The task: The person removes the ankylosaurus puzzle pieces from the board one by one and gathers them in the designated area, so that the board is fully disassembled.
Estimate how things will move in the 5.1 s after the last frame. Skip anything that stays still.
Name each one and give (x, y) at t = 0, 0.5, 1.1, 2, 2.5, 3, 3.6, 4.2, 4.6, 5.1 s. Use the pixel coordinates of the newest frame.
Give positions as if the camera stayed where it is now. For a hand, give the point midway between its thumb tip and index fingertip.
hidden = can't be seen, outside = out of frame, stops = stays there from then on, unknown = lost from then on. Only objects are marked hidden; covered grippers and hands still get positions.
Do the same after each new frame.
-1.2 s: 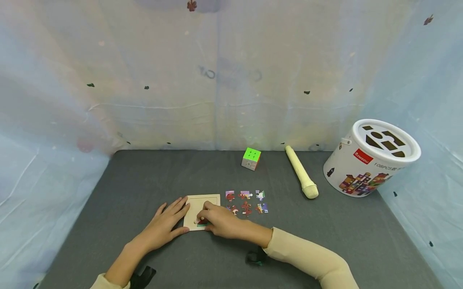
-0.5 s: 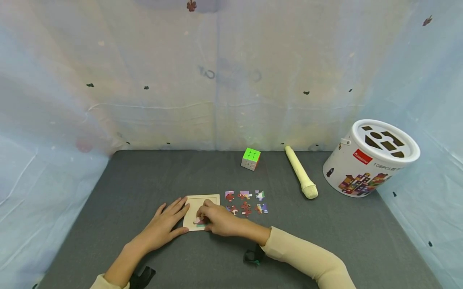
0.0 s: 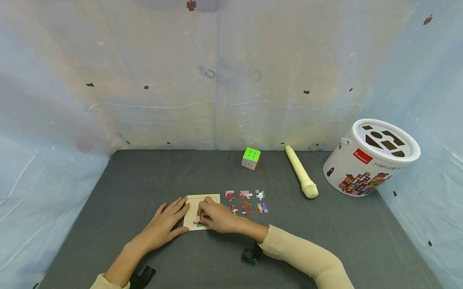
red, white and green puzzle edge piece: (200, 222) (201, 223) (205, 221) (236, 211) (249, 214) (248, 221) stops
right hand: (196, 220) (196, 220) (201, 217) (233, 208) (245, 214) (243, 222) (242, 224) (243, 226) (243, 226) (241, 221)

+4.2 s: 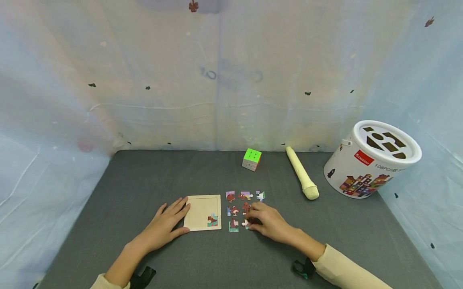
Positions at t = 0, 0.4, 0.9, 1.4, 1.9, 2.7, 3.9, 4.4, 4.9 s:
teal and red puzzle corner piece: (213, 220) (213, 220) (213, 220) (213, 220) (212, 221) (212, 221) (238, 210) (264, 218) (265, 223)
right hand: (243, 227) (243, 227) (242, 222) (214, 220) (205, 226) (205, 222) (234, 212) (259, 219) (261, 224)

